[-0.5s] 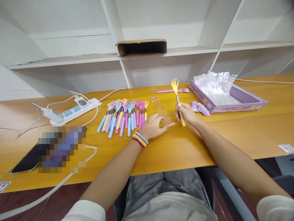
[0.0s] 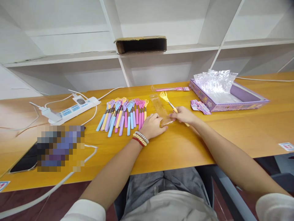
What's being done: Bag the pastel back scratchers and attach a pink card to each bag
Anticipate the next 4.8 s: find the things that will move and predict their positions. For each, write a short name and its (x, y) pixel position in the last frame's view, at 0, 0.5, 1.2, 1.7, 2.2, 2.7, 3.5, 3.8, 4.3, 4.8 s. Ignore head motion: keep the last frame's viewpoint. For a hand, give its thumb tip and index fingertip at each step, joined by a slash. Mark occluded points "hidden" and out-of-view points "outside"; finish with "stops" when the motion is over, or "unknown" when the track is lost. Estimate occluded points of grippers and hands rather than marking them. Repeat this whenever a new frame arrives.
yellow back scratcher: (175, 109) (174, 107) (175, 107) (172, 106) (167, 112) (168, 113) (168, 112) (168, 112) (169, 110) (169, 108)
clear plastic bag: (161, 110) (160, 110) (159, 107) (149, 96) (128, 89) (121, 84) (133, 98) (135, 99) (136, 98) (139, 99)
left hand: (167, 127)/(163, 123) (168, 123)/(162, 119) (164, 118)/(163, 115) (164, 119)/(159, 106) (153, 110)/(145, 99) (150, 110)/(144, 99) (151, 108)/(143, 100) (151, 106)/(143, 99) (151, 106)/(145, 100) (149, 103)/(145, 104)
right hand: (170, 116)/(174, 118) (171, 120)/(177, 114) (171, 125)/(180, 117) (167, 113)/(177, 117) (170, 113)/(174, 119) (169, 117)/(175, 118) (169, 117)/(173, 117) (169, 117)/(173, 117) (168, 115)/(172, 115) (169, 113)/(171, 113)

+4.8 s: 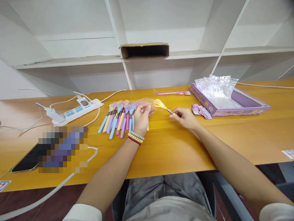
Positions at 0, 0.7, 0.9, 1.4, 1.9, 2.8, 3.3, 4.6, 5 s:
yellow back scratcher: (170, 112) (169, 114) (169, 114) (168, 114) (166, 115) (162, 117) (157, 115) (155, 112) (155, 111)
clear plastic bag: (142, 103) (147, 103) (147, 104) (148, 104) (149, 106) (141, 106) (137, 104) (142, 106) (141, 102)
left hand: (151, 106)/(148, 107) (152, 108)/(142, 104) (152, 108)/(143, 105) (151, 106)/(153, 107) (159, 110)/(158, 110) (147, 104)/(147, 106) (143, 103)/(142, 106) (157, 116)/(151, 108) (159, 115)/(155, 108)
right hand: (171, 116)/(172, 116) (170, 119)/(171, 118) (169, 119)/(170, 117) (169, 119)/(171, 117) (168, 121)/(169, 119) (169, 127)/(167, 120) (176, 129)/(168, 118) (172, 127)/(167, 118) (171, 129)/(166, 119)

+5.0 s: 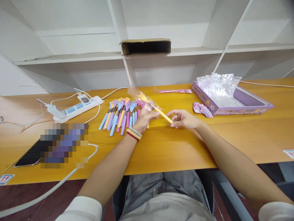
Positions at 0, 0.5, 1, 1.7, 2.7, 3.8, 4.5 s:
yellow back scratcher: (155, 109) (155, 112) (154, 108) (151, 110) (152, 114) (155, 113) (156, 113)
clear plastic bag: (142, 99) (137, 100) (142, 102) (142, 100) (145, 102) (151, 104) (152, 104)
left hand: (159, 113)/(156, 105) (156, 108)/(156, 110) (162, 112)/(156, 105) (155, 106)/(154, 108) (159, 108)/(155, 108) (163, 111)/(161, 109) (165, 114)/(163, 111)
right hand: (171, 127)/(167, 117) (171, 129)/(166, 118) (171, 126)/(166, 113) (169, 131)/(164, 112) (168, 137)/(161, 110) (166, 134)/(160, 109) (166, 134)/(160, 110)

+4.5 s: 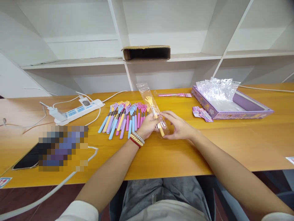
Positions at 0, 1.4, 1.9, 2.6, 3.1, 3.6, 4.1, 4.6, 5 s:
yellow back scratcher: (156, 117) (163, 121) (165, 118) (166, 117) (166, 116) (165, 116) (165, 119) stops
clear plastic bag: (152, 108) (163, 121) (165, 118) (166, 116) (166, 115) (165, 115) (165, 117) stops
left hand: (164, 118)/(163, 115) (170, 123)/(167, 131) (161, 129)/(165, 122) (167, 135)/(168, 133) (170, 137)/(169, 135) (168, 129)/(167, 131) (167, 129)/(166, 130) (164, 130)/(163, 134) (164, 129)/(161, 129)
right hand: (166, 138)/(160, 114) (166, 133)/(160, 118) (169, 131)/(163, 118) (171, 131)/(169, 125) (172, 127)/(169, 126) (170, 131)/(170, 129) (170, 131)/(171, 131) (168, 131)/(168, 128) (168, 130)/(168, 126)

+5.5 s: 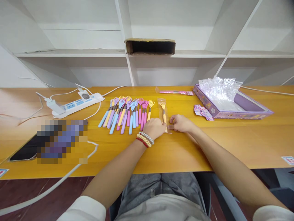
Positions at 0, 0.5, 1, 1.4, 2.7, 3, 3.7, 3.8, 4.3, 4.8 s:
yellow back scratcher: (164, 116) (165, 116) (166, 115) (167, 104) (170, 106) (178, 114) (172, 130) (172, 132) (167, 135) (164, 139)
clear plastic bag: (164, 114) (164, 113) (166, 112) (165, 98) (170, 102) (179, 111) (172, 128) (172, 129) (167, 135) (164, 139)
left hand: (165, 123)/(159, 127) (166, 126)/(164, 130) (167, 125)/(166, 125) (167, 118)/(166, 117) (173, 126)/(167, 121) (173, 134)/(171, 128) (168, 118)/(165, 113) (167, 115)/(164, 112) (170, 119)/(164, 117) (166, 123)/(160, 126)
right hand: (169, 128)/(171, 124) (169, 128)/(172, 126) (168, 128)/(172, 125) (171, 119)/(169, 119) (170, 124)/(171, 124) (178, 109)/(179, 112) (170, 122)/(170, 122) (169, 123)/(169, 123) (167, 128)/(169, 129) (194, 111)/(194, 110)

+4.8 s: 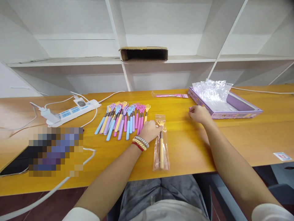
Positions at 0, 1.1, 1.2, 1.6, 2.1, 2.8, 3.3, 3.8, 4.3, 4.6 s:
yellow back scratcher: (162, 143) (165, 147) (164, 148) (165, 149) (165, 153) stops
clear plastic bag: (161, 142) (165, 147) (164, 147) (165, 149) (165, 153) stops
small pink card: hidden hidden hidden hidden (174, 115) (168, 114) (167, 117) (166, 120) (166, 118) (166, 117)
left hand: (162, 126)/(157, 129) (164, 127)/(160, 124) (166, 126)/(163, 123) (167, 128)/(162, 124) (168, 131)/(162, 118) (169, 133)/(165, 123) (169, 133)/(166, 122) (168, 133)/(165, 120) (168, 133)/(164, 116) (168, 133)/(163, 116)
right hand: (190, 114)/(190, 113) (197, 112)/(201, 112) (199, 106)/(201, 108) (173, 118)/(172, 118) (174, 119)/(173, 118) (169, 116)/(169, 111) (169, 116)/(169, 114) (167, 118)/(169, 118) (167, 117)/(169, 116) (168, 116)/(170, 116)

